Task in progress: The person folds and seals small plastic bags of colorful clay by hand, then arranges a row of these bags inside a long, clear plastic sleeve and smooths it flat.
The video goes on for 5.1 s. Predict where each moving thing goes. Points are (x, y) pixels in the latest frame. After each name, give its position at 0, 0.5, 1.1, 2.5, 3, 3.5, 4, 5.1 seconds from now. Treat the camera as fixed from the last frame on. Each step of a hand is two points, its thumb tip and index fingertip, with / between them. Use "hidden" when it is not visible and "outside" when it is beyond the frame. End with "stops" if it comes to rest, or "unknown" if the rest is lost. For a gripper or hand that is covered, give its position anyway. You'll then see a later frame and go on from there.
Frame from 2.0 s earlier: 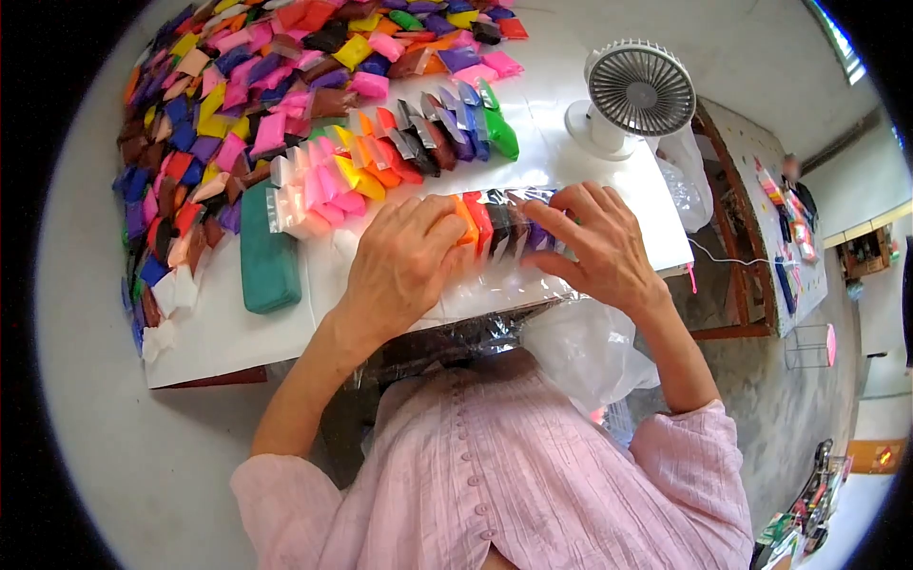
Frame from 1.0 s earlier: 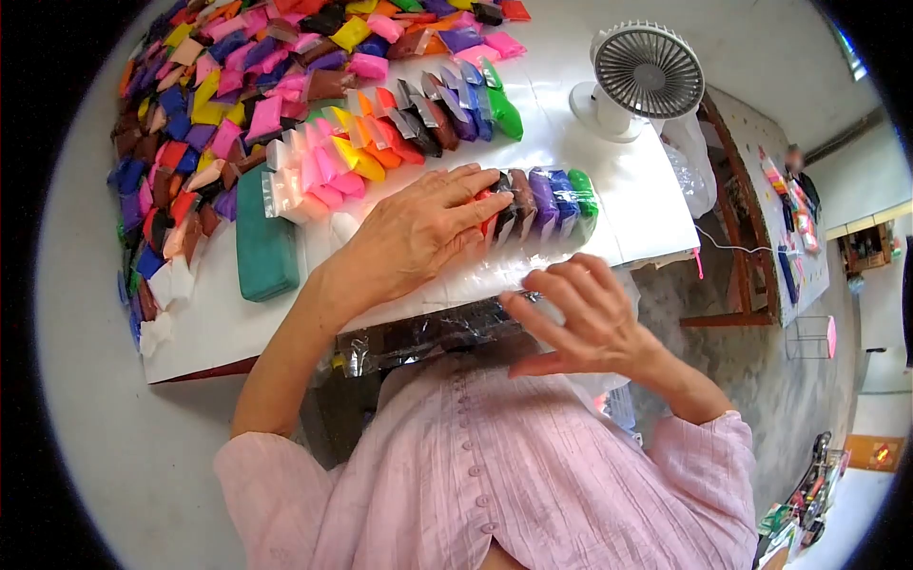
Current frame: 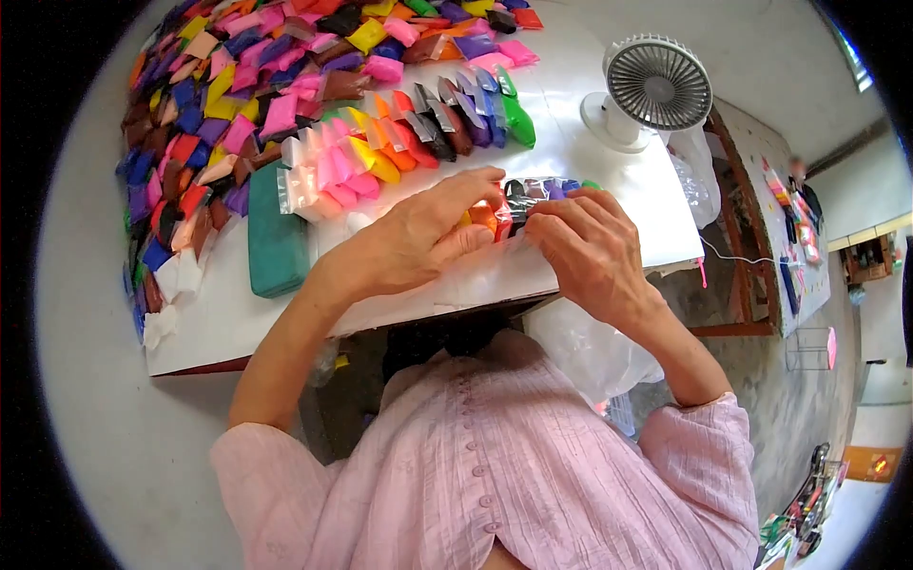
left hand: (484, 233)/(508, 202) (468, 289)/(466, 231) (446, 218)/(425, 230) (441, 206)/(397, 217) (429, 166)/(396, 170) (526, 194)/(512, 182) (530, 196)/(511, 188) (526, 193)/(500, 192)
right hand: (542, 236)/(537, 230) (538, 221)/(539, 213) (537, 197)/(551, 205) (508, 194)/(541, 185) (515, 194)/(543, 189) (545, 187)/(569, 181) (598, 217)/(605, 209) (614, 209)/(621, 207)

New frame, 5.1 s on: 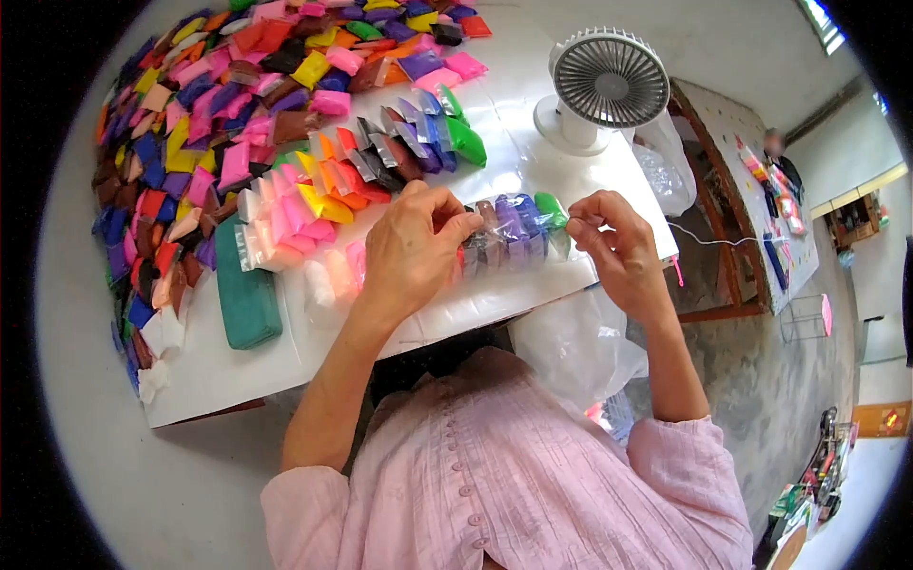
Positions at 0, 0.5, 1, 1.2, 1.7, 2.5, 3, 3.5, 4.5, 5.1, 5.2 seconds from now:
clear plastic sleeve of colorful clay bags: (435, 248) (435, 248) (438, 250) (438, 249) (441, 249) (438, 252) (427, 251) (404, 268) (393, 268) (405, 266) (405, 264)
left hand: (474, 221)/(449, 223) (473, 217)/(448, 223) (469, 223)/(445, 214) (469, 223)/(443, 206) (469, 222)/(446, 209) (453, 213)/(440, 207) (438, 214)/(441, 204) (287, 341)/(258, 310) (316, 302)/(315, 282) (305, 277)/(315, 300) (308, 280)/(313, 304)
right hand: (568, 225)/(576, 221) (569, 208)/(566, 226) (567, 212)/(572, 224) (580, 221)/(587, 222) (517, 230)/(524, 220) (513, 237)/(516, 227) (499, 228)/(505, 221) (368, 261)/(352, 235) (344, 269)/(341, 260) (344, 267)/(345, 260) (342, 250)/(335, 234)

